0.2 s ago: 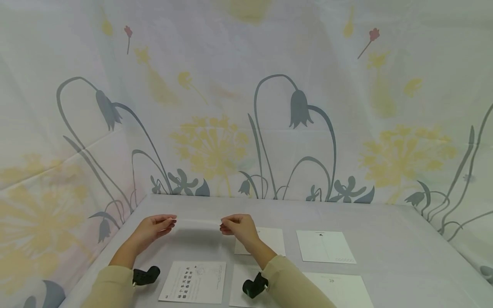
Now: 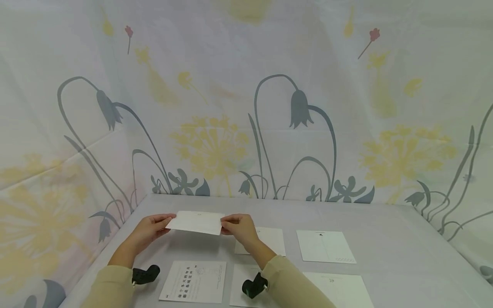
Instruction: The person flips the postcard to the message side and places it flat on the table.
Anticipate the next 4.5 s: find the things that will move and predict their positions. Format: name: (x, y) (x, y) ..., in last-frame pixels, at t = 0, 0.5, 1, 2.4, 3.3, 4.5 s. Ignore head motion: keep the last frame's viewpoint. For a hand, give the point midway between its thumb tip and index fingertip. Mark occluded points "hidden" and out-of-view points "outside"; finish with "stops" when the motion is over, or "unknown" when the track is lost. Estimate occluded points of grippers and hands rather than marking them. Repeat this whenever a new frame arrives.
blue night-sky postcard with white back: (196, 222) (196, 224) (198, 229) (198, 239) stops
left hand: (177, 217) (176, 216) (180, 225) (181, 235) (180, 231) (172, 283)
right hand: (224, 222) (225, 219) (225, 227) (225, 234) (217, 234) (214, 286)

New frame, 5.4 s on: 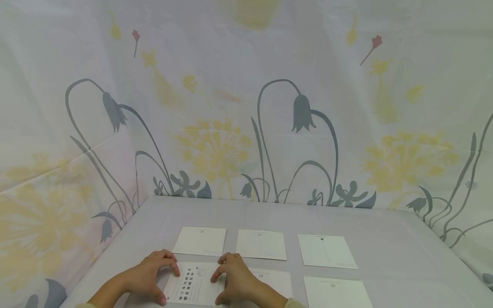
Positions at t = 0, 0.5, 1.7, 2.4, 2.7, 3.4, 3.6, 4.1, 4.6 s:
white postcard with black characters: (195, 283) (194, 281) (191, 260) (189, 262) (189, 265) (188, 272) (188, 273) (186, 280) (186, 280)
left hand: (176, 286) (179, 279) (170, 254) (167, 257) (165, 257) (168, 264) (167, 267) (166, 271) (165, 272)
right hand: (216, 292) (219, 278) (220, 256) (221, 259) (222, 261) (222, 266) (222, 267) (222, 272) (222, 272)

